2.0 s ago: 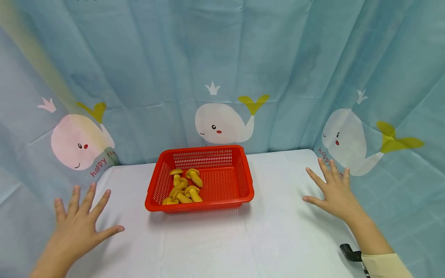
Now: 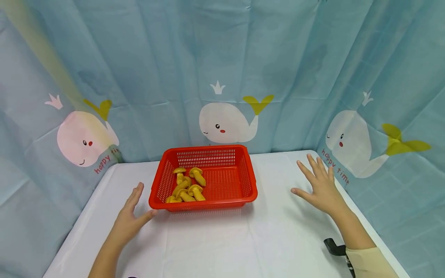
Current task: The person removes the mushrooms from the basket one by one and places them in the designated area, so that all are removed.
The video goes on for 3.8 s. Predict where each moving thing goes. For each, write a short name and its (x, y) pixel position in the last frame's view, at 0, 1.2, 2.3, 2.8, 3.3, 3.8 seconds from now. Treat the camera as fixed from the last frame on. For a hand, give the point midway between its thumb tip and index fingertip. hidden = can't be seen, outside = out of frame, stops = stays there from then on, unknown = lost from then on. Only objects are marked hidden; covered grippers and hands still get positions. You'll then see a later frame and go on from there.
right hand: (293, 178) (275, 164) (248, 145) (232, 135) (212, 131) (198, 135)

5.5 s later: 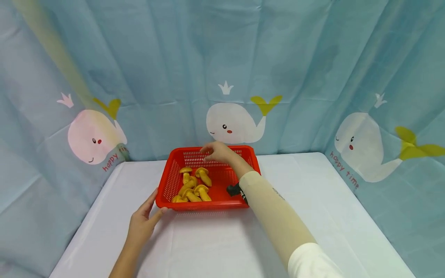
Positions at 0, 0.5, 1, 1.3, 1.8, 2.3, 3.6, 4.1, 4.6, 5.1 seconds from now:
yellow mushroom: (204, 176) (204, 176) (204, 176) (204, 176) (204, 176) (203, 178) (199, 168) (200, 166) (208, 167) (220, 167)
right hand: (196, 156) (197, 160) (198, 165) (197, 168) (197, 171) (197, 171) (192, 161) (194, 158) (201, 159) (215, 158)

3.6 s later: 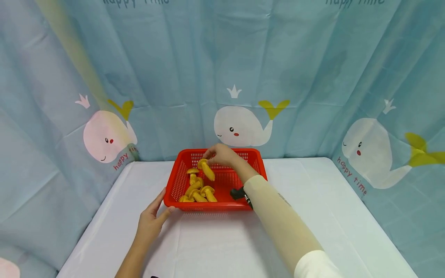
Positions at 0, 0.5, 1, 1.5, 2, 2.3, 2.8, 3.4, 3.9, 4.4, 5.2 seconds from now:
yellow mushroom: (207, 169) (208, 166) (215, 168) (227, 168) (237, 170) (245, 170) (258, 170) (270, 170) (276, 170) (278, 171) (277, 175)
right hand: (200, 162) (201, 158) (209, 160) (223, 159) (235, 162) (243, 162) (257, 161) (270, 162) (275, 162) (277, 163) (276, 168)

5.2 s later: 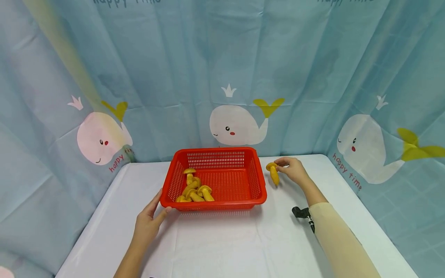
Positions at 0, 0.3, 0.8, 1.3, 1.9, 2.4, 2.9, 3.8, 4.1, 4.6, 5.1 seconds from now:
right hand: (272, 166) (272, 168) (272, 171) (272, 171) (273, 171) (273, 170) (268, 162) (240, 141) (225, 141) (203, 146) (191, 157)

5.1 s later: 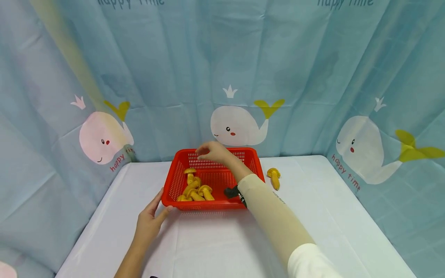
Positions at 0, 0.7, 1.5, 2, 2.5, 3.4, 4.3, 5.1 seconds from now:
yellow mushroom: (193, 185) (193, 185) (193, 185) (192, 186) (191, 174) (204, 165) (226, 170) (251, 177)
right hand: (192, 156) (190, 171) (192, 181) (191, 181) (189, 168) (199, 155) (223, 160) (249, 168)

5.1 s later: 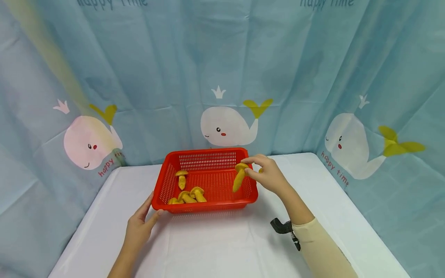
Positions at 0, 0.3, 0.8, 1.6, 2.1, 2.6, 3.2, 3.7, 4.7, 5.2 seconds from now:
yellow mushroom: (240, 177) (250, 179) (262, 183) (272, 183) (278, 180) (283, 180) (286, 181) (284, 178) (282, 176) (280, 176)
right hand: (239, 168) (250, 170) (262, 175) (272, 174) (280, 172) (284, 172) (287, 173) (283, 170) (278, 168) (276, 168)

